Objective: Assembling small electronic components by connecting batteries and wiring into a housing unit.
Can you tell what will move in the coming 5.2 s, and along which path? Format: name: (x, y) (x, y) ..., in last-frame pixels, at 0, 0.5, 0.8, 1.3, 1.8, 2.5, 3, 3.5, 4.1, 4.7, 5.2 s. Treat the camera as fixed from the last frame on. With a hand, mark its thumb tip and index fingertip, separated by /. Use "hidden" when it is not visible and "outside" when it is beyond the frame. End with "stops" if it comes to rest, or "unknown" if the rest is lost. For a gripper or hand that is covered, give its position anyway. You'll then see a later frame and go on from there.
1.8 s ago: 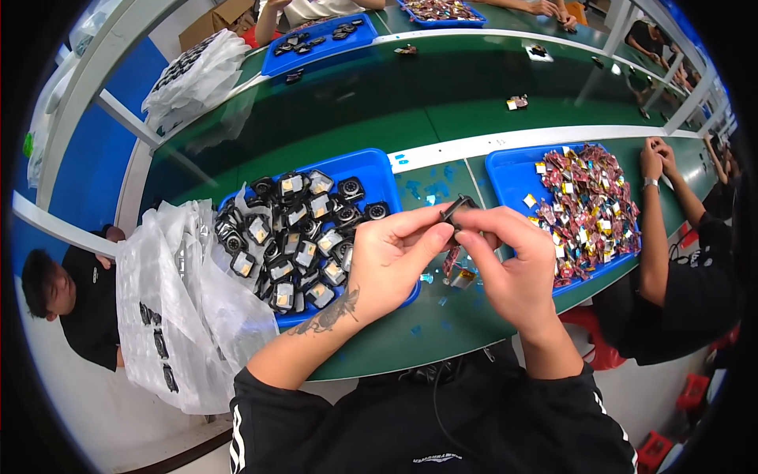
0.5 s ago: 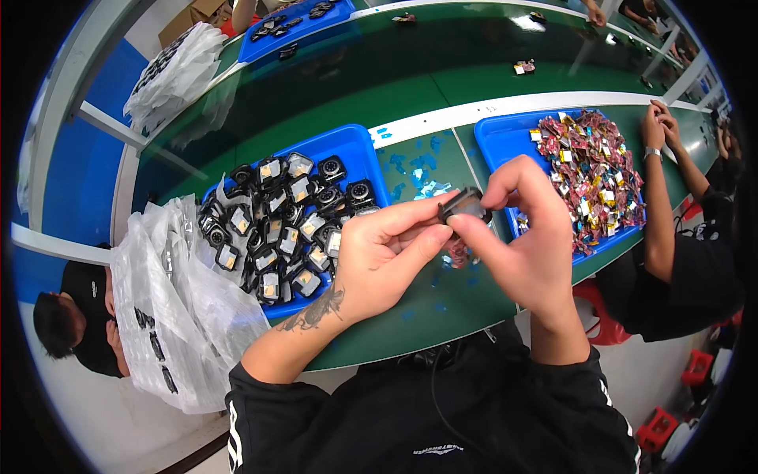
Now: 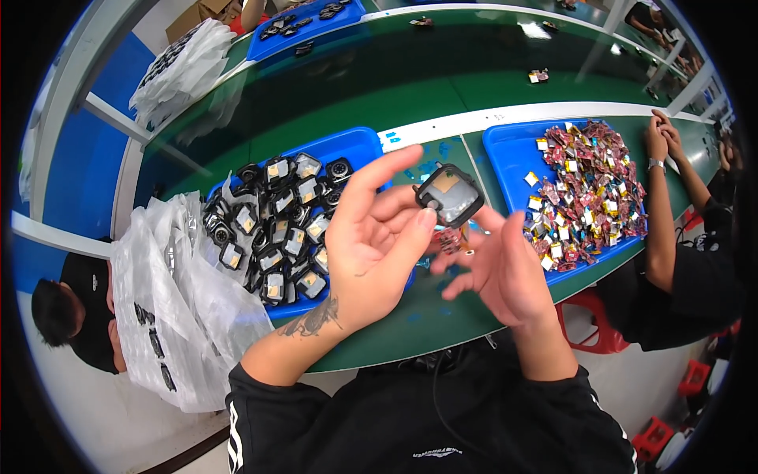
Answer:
black watch housing: (450, 196) (457, 215) (464, 216) (465, 244) (469, 239) (472, 216) (339, 231) (400, 96) (412, 96) stops
red circuit board with battery: (449, 241) (486, 231) (488, 242) (481, 264) (484, 235) (490, 224) (343, 232) (401, 88) (417, 90) stops
black watch housing: hidden hidden hidden hidden hidden hidden hidden hidden hidden (386, 160) (404, 182)
left hand: (428, 216)/(420, 155) (433, 223)/(448, 192) (448, 242)/(468, 216) (454, 260)/(461, 248) (466, 266)/(474, 245) (463, 251)/(475, 206) (446, 216)/(439, 161) (348, 197)/(366, 172) (361, 182)/(359, 165) (365, 146)/(386, 152) (468, 231)/(485, 227)
right hand: (481, 224)/(455, 210) (482, 235)/(497, 202) (477, 254)/(497, 212) (491, 255)/(495, 250) (488, 255)/(507, 231) (481, 237)/(514, 211) (463, 209)/(479, 169) (424, 99)/(439, 84) (540, 136)/(543, 129) (547, 213)/(548, 199) (513, 243)/(515, 232)

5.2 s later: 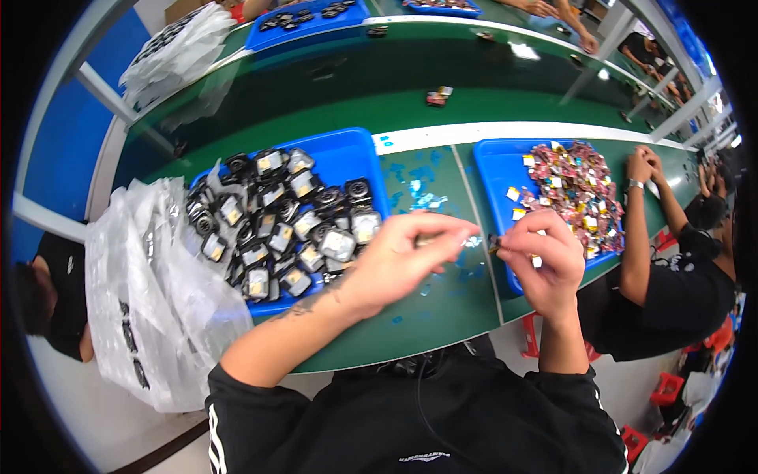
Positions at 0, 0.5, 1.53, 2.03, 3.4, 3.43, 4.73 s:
black watch housing: (401, 184) (420, 210) (435, 208) (405, 203) (427, 203) (426, 200) (460, 209)
red circuit board with battery: (500, 244) (475, 231) (476, 250) (451, 209) (445, 245) (454, 235) (458, 240)
left hand: (462, 235)/(476, 233) (462, 250)/(460, 235) (455, 253)/(458, 242) (444, 225)/(439, 215) (422, 200)/(428, 175) (422, 199)/(428, 177) (448, 235)/(459, 194)
right hand: (501, 250)/(506, 239) (459, 251)/(468, 242) (481, 230)/(478, 240) (466, 215)/(464, 199) (466, 227)/(459, 222) (471, 225)/(464, 220) (462, 228)/(469, 219)

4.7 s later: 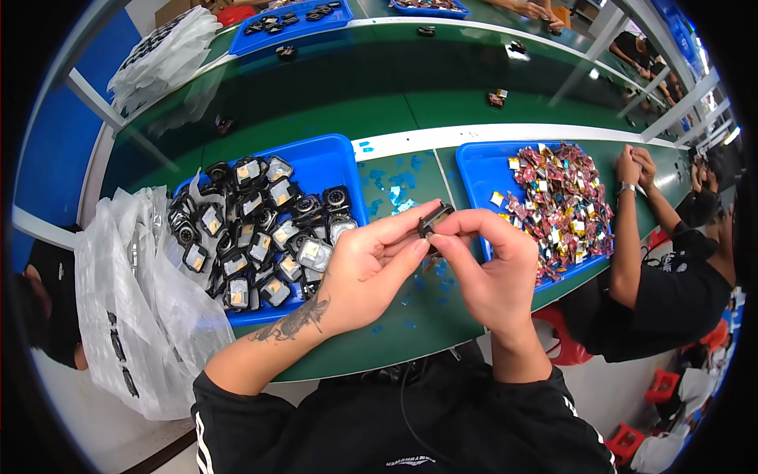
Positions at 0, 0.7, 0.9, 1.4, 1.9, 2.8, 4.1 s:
black watch housing: (436, 219) (442, 233) (449, 234) (426, 209) (432, 251) (430, 263) (445, 239)
red circuit board with battery: (434, 251) (429, 263) (441, 268) (422, 253) (440, 287) (451, 278) (449, 254)
left hand: (423, 246)/(435, 203) (422, 249)/(436, 215) (418, 244)/(431, 206) (400, 228)/(421, 208) (413, 275)/(435, 256) (422, 291)/(430, 277) (431, 270)/(447, 233)
right hand: (437, 239)/(445, 229) (442, 246)/(473, 242) (448, 245)/(481, 218) (429, 272)/(442, 247) (447, 294)/(464, 278) (467, 281)/(472, 269) (442, 259)/(474, 218)

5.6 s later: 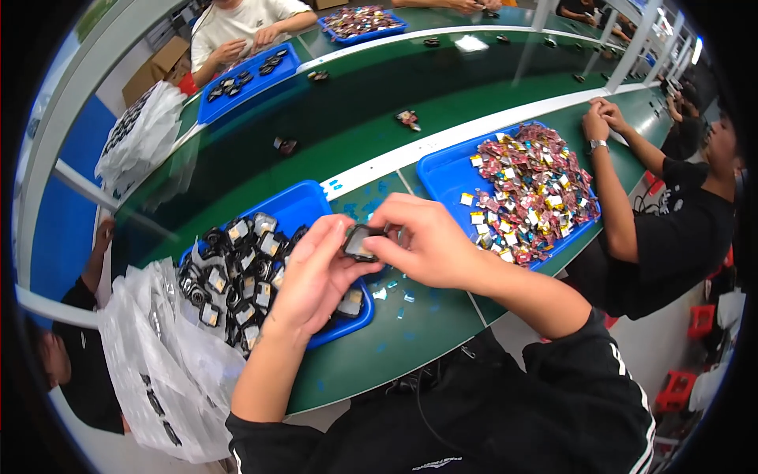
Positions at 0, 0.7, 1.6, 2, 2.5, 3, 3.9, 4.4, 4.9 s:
black watch housing: (362, 243) (397, 267) (387, 241) (379, 242) (367, 242) (364, 231) (393, 231) (394, 235) (404, 241)
red circuit board with battery: hidden hidden (424, 260) (411, 244) (399, 236) (433, 235) (399, 258) stops
left hand: (338, 223)/(360, 222) (394, 263)/(394, 233) (425, 278)/(419, 267) (403, 269)/(407, 256) (395, 254)/(398, 250) (372, 239)/(372, 204) (392, 259)/(390, 210) (393, 263)/(391, 213) (394, 267)/(398, 218)
right hand: (371, 250)/(370, 231) (427, 235)/(425, 197) (421, 247)/(425, 237) (406, 249)/(417, 239) (424, 248)/(409, 233) (442, 224)/(437, 213) (397, 245)/(398, 238) (399, 250)/(402, 246) (407, 253)/(418, 249)

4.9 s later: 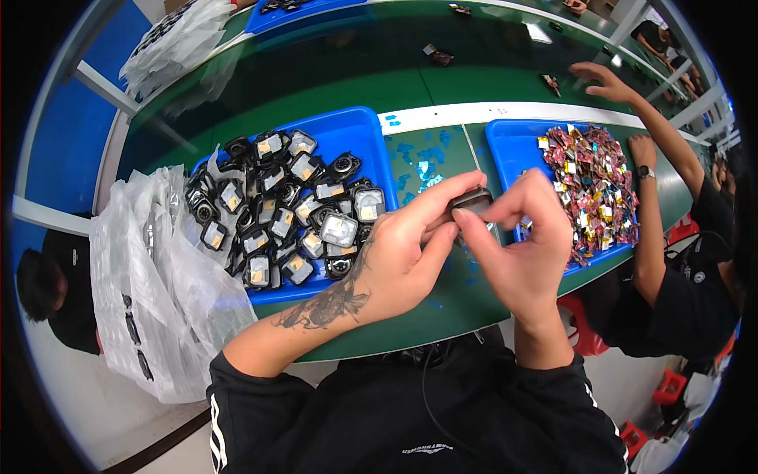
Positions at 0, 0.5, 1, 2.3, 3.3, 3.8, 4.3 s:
black watch housing: (470, 203) (434, 177) (447, 206) (434, 210) (431, 210) (428, 209) (389, 105)
red circuit board with battery: (451, 224) (449, 220) (466, 237) (439, 220) (437, 219) (439, 210) (388, 99)
left hand: (450, 228)/(469, 175) (439, 200)/(455, 156) (453, 226)/(470, 208) (458, 228)/(461, 195) (461, 233)/(463, 188) (455, 218)/(455, 182) (381, 149)/(369, 119)
right hand: (470, 217)/(487, 216) (476, 231)/(482, 202) (490, 226)/(488, 213) (473, 219)/(501, 211) (476, 219)/(506, 213) (469, 214)/(495, 181) (438, 103)/(446, 80)

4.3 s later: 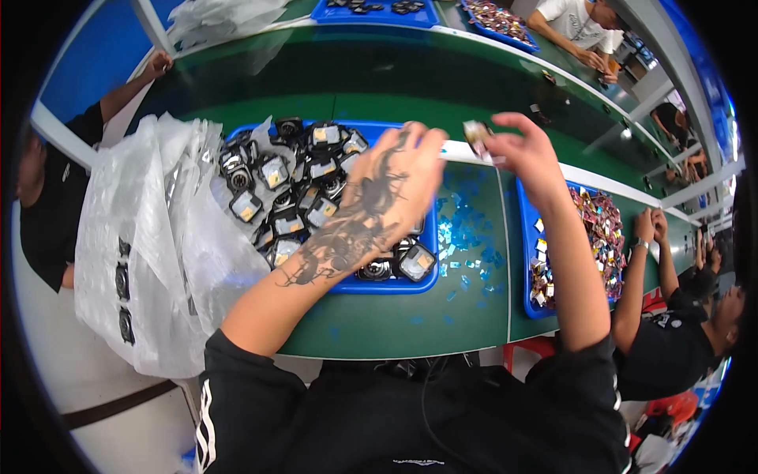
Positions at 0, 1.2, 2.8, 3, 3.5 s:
black watch housing: (478, 140) (539, 133) stops
red circuit board with battery: (477, 134) (536, 127) stops
black watch housing: hidden (464, 197) (481, 222) (477, 224) (477, 229)
red circuit board with battery: hidden (561, 243) (508, 246) (503, 239) (493, 256)
left hand: (437, 172)/(435, 143) (473, 199)/(472, 182) (503, 257)/(498, 248) (497, 254)/(495, 241) (494, 248)/(492, 241)
right hand: (486, 145)/(495, 125) (563, 244)/(571, 243) (508, 239)/(518, 238) (505, 233)/(522, 237) (510, 245)/(507, 228)

